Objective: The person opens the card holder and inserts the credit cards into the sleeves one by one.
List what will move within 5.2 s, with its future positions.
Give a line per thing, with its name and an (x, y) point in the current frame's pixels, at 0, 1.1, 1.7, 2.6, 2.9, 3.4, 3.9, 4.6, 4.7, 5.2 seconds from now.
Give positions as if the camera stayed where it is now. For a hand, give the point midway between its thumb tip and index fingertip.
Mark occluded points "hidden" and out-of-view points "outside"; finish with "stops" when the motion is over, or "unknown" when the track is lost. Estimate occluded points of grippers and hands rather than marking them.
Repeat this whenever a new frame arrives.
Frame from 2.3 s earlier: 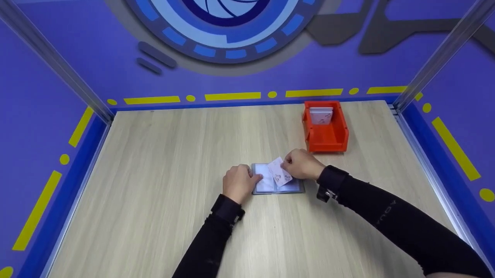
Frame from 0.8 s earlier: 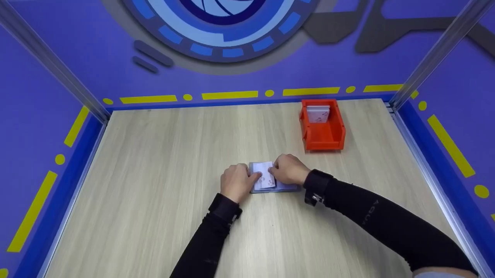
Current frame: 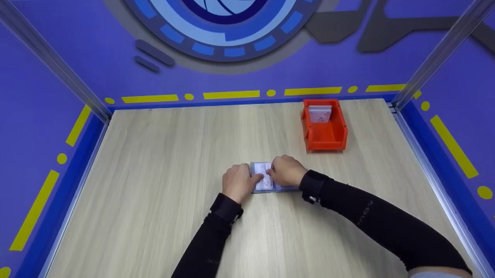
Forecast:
right hand: (274, 177) (284, 169) (282, 167) (285, 171) (288, 171) (284, 166) (278, 164) (263, 168) stops

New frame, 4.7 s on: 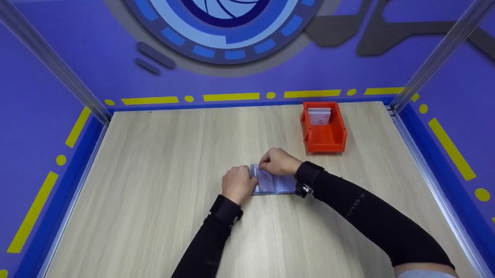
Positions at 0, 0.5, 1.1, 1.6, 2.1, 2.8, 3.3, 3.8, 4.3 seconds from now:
right hand: (263, 171) (264, 172) (288, 138) (321, 119) (323, 119) (326, 114) (327, 114) (325, 118) (325, 124)

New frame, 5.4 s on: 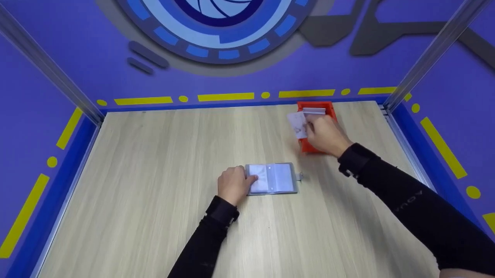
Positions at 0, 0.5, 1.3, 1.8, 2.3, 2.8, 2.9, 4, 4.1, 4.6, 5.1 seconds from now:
pale pink credit card: (299, 125) (280, 169) (277, 175) (274, 175) (275, 174) (267, 177) (267, 177) (262, 178) stops
right hand: (306, 130) (287, 168) (285, 177) (284, 177) (282, 176) (281, 179) (280, 180) (276, 180) (275, 181) (270, 182) (274, 179)

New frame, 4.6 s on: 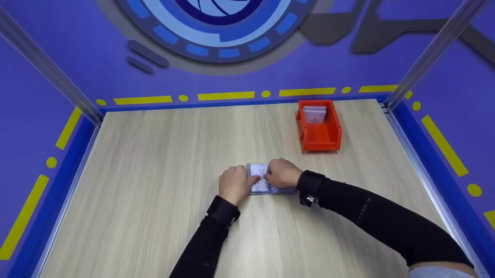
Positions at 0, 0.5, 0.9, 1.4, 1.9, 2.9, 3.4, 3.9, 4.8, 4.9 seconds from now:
right hand: (271, 182) (275, 178) (283, 171) (286, 172) (283, 171) (288, 170) (279, 166) (274, 166) (262, 173) (262, 173)

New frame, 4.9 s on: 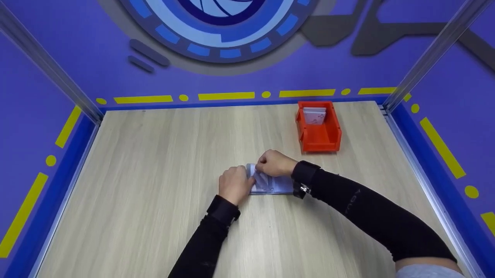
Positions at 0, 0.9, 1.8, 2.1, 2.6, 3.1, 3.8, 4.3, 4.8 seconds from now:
right hand: (261, 173) (261, 173) (291, 137) (306, 124) (319, 118) (318, 116) (319, 116) (320, 116) (313, 122)

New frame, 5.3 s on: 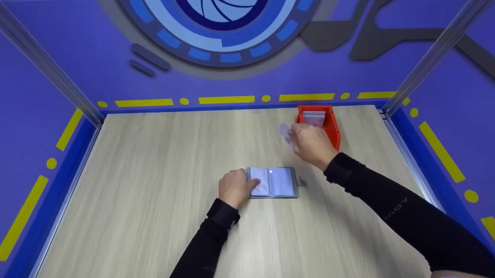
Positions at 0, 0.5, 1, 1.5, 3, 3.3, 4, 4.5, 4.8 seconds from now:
pale pink credit card: (286, 134) (278, 172) (278, 179) (274, 179) (263, 180) stops
right hand: (292, 139) (284, 171) (285, 178) (281, 180) (273, 183) (273, 183) (272, 186) (275, 171) (283, 168)

